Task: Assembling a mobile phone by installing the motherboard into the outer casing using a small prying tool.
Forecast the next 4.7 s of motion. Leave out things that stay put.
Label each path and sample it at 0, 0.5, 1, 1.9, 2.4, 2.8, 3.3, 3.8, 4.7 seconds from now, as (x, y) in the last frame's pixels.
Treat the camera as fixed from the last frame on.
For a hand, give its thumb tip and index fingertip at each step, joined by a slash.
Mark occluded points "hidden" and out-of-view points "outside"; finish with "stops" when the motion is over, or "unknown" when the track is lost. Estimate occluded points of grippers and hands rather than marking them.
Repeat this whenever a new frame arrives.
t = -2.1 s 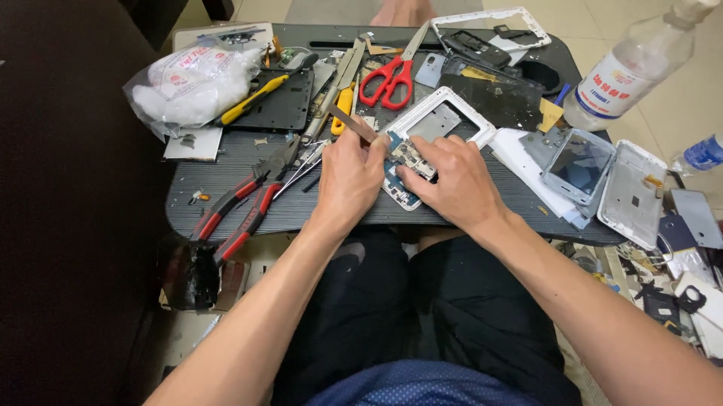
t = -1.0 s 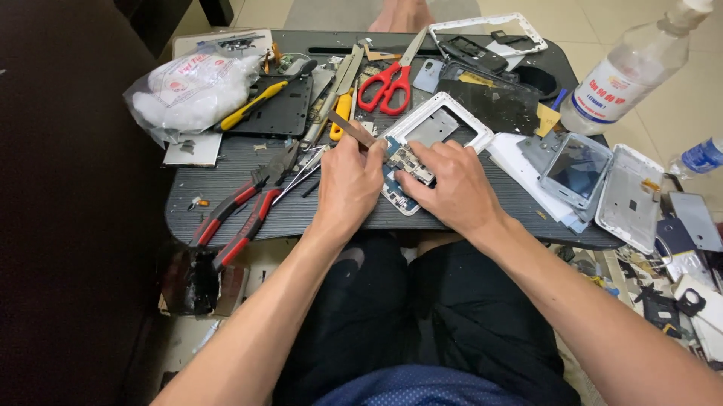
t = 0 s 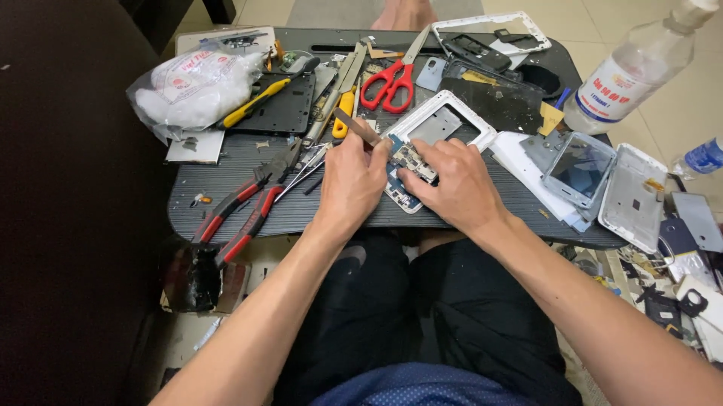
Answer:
flat metal prying tool: (364, 133) (363, 133) (361, 133) (361, 133) (359, 134) (362, 134) (361, 134) (361, 136) (329, 134)
small phone motherboard: (416, 164) (415, 163) (415, 163) (414, 162) (413, 164) (414, 164) (414, 163) (416, 163) (423, 179)
left hand: (386, 142)/(382, 147) (385, 142)/(381, 145) (381, 140)/(379, 146) (383, 141)/(377, 144) (381, 141)/(376, 146) (384, 143)/(380, 148) (385, 143)/(378, 146) (387, 145)/(381, 151) (365, 133)/(367, 144)
right hand: (399, 171)/(412, 145) (400, 171)/(411, 146) (400, 170)/(412, 145) (398, 171)/(411, 144) (399, 173)/(410, 145) (399, 172)/(411, 144) (397, 172)/(411, 145) (400, 170)/(412, 144) (393, 187)/(408, 159)

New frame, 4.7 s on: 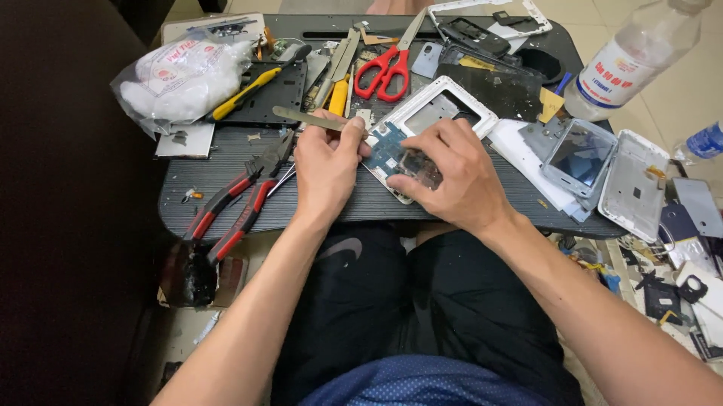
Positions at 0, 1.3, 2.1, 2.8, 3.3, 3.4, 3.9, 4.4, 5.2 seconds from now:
flat metal prying tool: (321, 122) (333, 122) (355, 141) (374, 173) (381, 186) hidden hidden hidden hidden
small phone motherboard: (419, 168) (422, 176) (410, 155) stops
left hand: (358, 121)/(361, 132) (371, 125)/(368, 132) (390, 154)/(385, 144) (392, 171)/(399, 167) (399, 165)/(398, 164) (392, 165)/(394, 152) (352, 150)/(367, 152) (358, 180)/(374, 149) (363, 167)/(353, 184)
right hand: (388, 177)/(403, 147) (413, 187)/(427, 161) (406, 161)/(404, 134) (404, 163)/(406, 140) (404, 164)/(406, 135) (404, 161)/(407, 135) (401, 163)/(411, 134) (404, 162)/(410, 135) (395, 165)/(407, 140)

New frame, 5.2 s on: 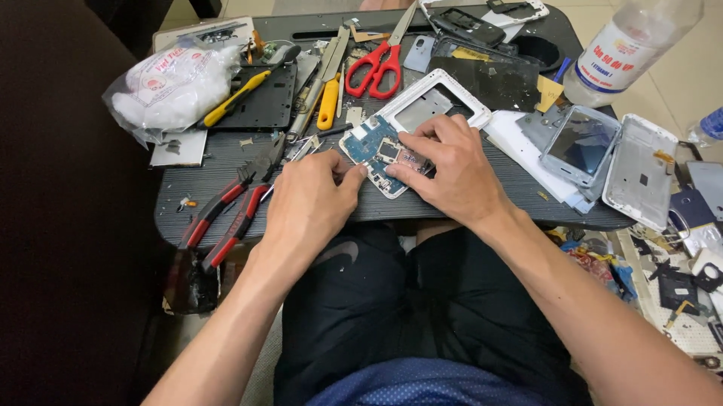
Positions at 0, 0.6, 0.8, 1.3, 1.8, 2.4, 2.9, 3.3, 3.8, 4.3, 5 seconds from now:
left hand: (355, 169)/(346, 187) (353, 154)/(351, 166) (362, 174)/(352, 183) (360, 167)/(347, 175) (368, 167)/(350, 174) (359, 160)/(347, 165) (369, 176)/(350, 181) (371, 168)/(358, 181) (372, 166)/(374, 172) (370, 164)/(369, 166) (349, 168)/(364, 138)
right hand: (389, 166)/(400, 140) (391, 162)/(401, 143) (391, 163)/(404, 138) (389, 165)/(411, 143) (391, 166)/(411, 147) (389, 167)/(409, 147) (392, 165)/(409, 149) (393, 162)/(410, 148) (392, 166)/(405, 139) (391, 165)/(407, 132) (403, 160)/(409, 138)

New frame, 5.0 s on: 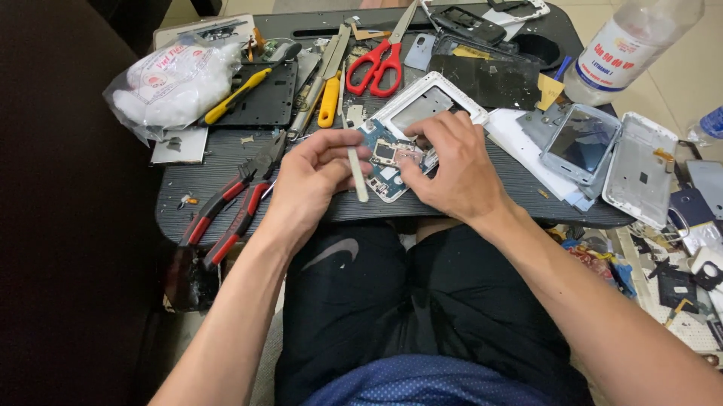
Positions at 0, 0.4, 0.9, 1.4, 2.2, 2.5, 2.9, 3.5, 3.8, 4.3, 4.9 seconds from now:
flat metal prying tool: (357, 174) (348, 148) (334, 109) (334, 134) (321, 133) (331, 138) (341, 147) (347, 132) stops
small phone motherboard: (399, 153) (397, 150) (397, 133) (393, 142) (386, 152) (393, 153) stops
left hand: (346, 165)/(361, 135) (333, 132)/(335, 123) (355, 121)/(356, 131) (354, 145)/(355, 138) (354, 143)/(350, 138) (361, 150)/(358, 146) (370, 152)/(368, 149) (369, 144)/(369, 145) stops
right hand: (401, 158)/(406, 135) (419, 166)/(405, 134) (409, 155)/(402, 146) (405, 169)/(397, 137) (392, 165)/(381, 136) (391, 168)/(387, 142) (391, 168)/(386, 143) stops

